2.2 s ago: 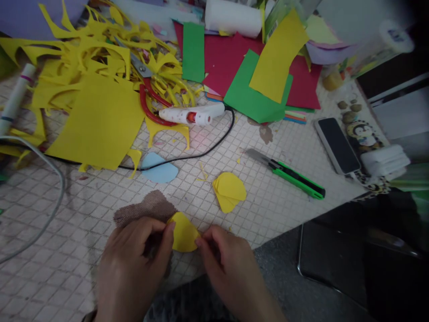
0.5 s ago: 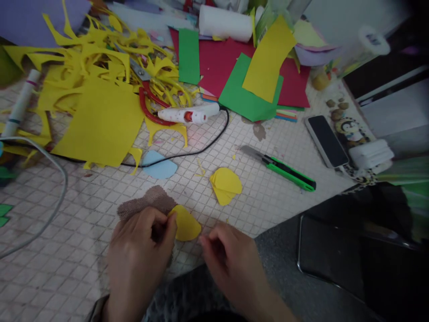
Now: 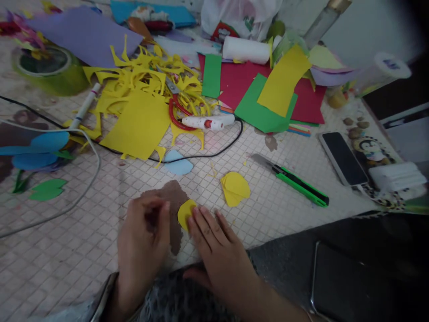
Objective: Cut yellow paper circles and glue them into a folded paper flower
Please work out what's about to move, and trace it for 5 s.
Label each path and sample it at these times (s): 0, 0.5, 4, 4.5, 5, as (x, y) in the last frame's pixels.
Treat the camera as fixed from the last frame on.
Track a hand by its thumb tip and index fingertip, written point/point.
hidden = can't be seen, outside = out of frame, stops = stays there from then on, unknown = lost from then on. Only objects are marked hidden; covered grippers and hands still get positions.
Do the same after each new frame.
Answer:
white hot glue gun: (208, 123) (208, 123) (153, 122) (154, 133) (156, 142)
left hand: (169, 209)/(165, 203) (212, 256)/(207, 214) (156, 150)/(177, 150) unknown
right hand: (181, 271)/(187, 220) (196, 276)/(197, 226) (209, 73)/(199, 77) (182, 55)/(183, 46) (217, 2)/outside

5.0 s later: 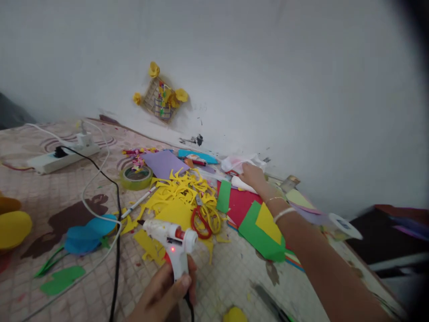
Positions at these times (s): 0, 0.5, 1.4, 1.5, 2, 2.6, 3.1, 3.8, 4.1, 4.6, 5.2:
white hot glue gun: (174, 241) (189, 258) (194, 274) (195, 274) (200, 275) (192, 257) (197, 261) (290, 233) (279, 282) outside (241, 314)
long translucent glue stick: hidden outside outside outside outside (267, 278) (281, 299) outside outside (341, 301) (373, 295)
left hand: (188, 272)/(196, 277) (204, 305)/outside outside outside (207, 321)/outside (203, 301)/outside (208, 308)/(212, 313) outside outside outside outside
right hand: (234, 172)/(236, 168) (256, 277)/(252, 300) (244, 273)/(241, 311) (244, 274)/(240, 309) (250, 282)/(241, 308) (245, 271)/(244, 267) (203, 300)/(201, 292) (281, 259)/(262, 251) (279, 306)/(272, 292) outside outside/(243, 321)

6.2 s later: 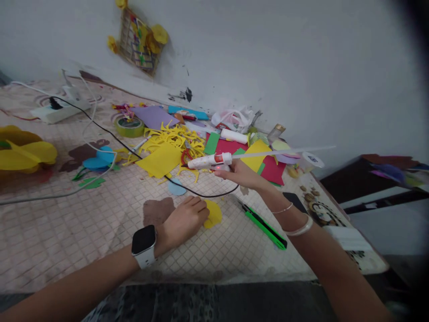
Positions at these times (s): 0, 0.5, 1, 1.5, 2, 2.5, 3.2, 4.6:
white hot glue gun: (214, 161) (212, 168) (211, 171) (207, 179) (163, 205) (159, 204) (158, 208) (170, 214)
long translucent glue stick: (284, 152) (281, 159) (284, 161) (275, 163) (225, 172) (208, 148) (222, 176) (229, 169)
folded yellow paper circle: (172, 229) (174, 230) (175, 231) (154, 222) stops
folded yellow paper circle: (212, 215) (202, 236) stops
left hand: (206, 216)/(204, 222) (196, 229)/(198, 224) (176, 220)/(176, 223) (154, 207)/(156, 210) (138, 248)/(147, 238) (141, 244)/(149, 232) (143, 243)/(148, 235) (142, 242)/(147, 232)
right hand: (213, 174)/(209, 169) (211, 180)/(209, 175) (212, 183)/(210, 178) (208, 190)/(209, 188) (175, 211)/(179, 207) (169, 210)/(177, 209) (171, 213)/(178, 208) (181, 216)/(188, 212)

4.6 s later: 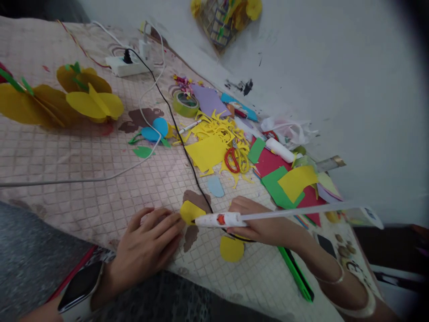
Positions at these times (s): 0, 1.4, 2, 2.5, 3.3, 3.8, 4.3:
white hot glue gun: (220, 220) (216, 223) (223, 213) (227, 209) (250, 184) (248, 195) (248, 195)
long translucent glue stick: (322, 208) (317, 207) (320, 204) (322, 194) (287, 178) (281, 199) (281, 199)
folded yellow paper circle: (232, 249) (232, 249) (232, 249) (232, 249) (232, 249) (232, 249) (222, 263)
left hand: (181, 234)/(187, 225) (179, 230)/(182, 229) (178, 231)/(181, 229) (179, 231)/(181, 230) (179, 232)/(179, 228) (178, 231)/(177, 227) (178, 240)/(182, 234)
right hand: (228, 226)/(232, 222) (224, 230)/(229, 228) (230, 222)/(233, 219) (232, 218)/(235, 215) (249, 188)/(251, 202) (262, 218)/(263, 223) (230, 268)/(226, 266)

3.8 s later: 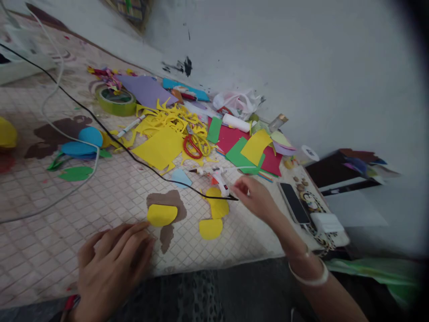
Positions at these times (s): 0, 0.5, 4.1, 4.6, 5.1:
folded yellow paper circle: (210, 229) (202, 246) (163, 220) (162, 220) (165, 215)
left hand: (148, 240)/(147, 236) (148, 249)/(150, 241) unknown
right hand: (229, 192)/(231, 195) (211, 246)/(205, 247) (178, 211)/(179, 221) (177, 210)/(180, 222) (179, 228)/(178, 210)

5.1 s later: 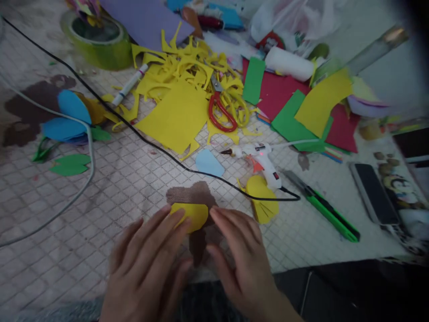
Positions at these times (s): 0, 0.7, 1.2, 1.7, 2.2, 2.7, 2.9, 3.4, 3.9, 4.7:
white hot glue gun: (256, 155) (258, 155) (257, 156) (371, 117) hidden (254, 227) (216, 220) (219, 215) (214, 216) (214, 215)
long translucent glue stick: (305, 142) (302, 142) (310, 146) outside outside outside outside (400, 180) (380, 178) (388, 172)
left hand: (180, 255)/(188, 225) (205, 256)/(213, 225) (208, 257)/(212, 224) (213, 260)/(211, 225) (206, 263)/(204, 231) (183, 269)/(186, 248) (183, 263)/(187, 243) (190, 260)/(190, 245) stops
right hand: (215, 243)/(210, 215) (262, 167)/(273, 169) (258, 176)/(274, 174) (355, 150)/(350, 162) outside/(386, 174) (277, 249)/(269, 240) (241, 236)/(238, 226) (236, 226)/(234, 221) (233, 227)/(240, 220) (232, 225)/(234, 220)

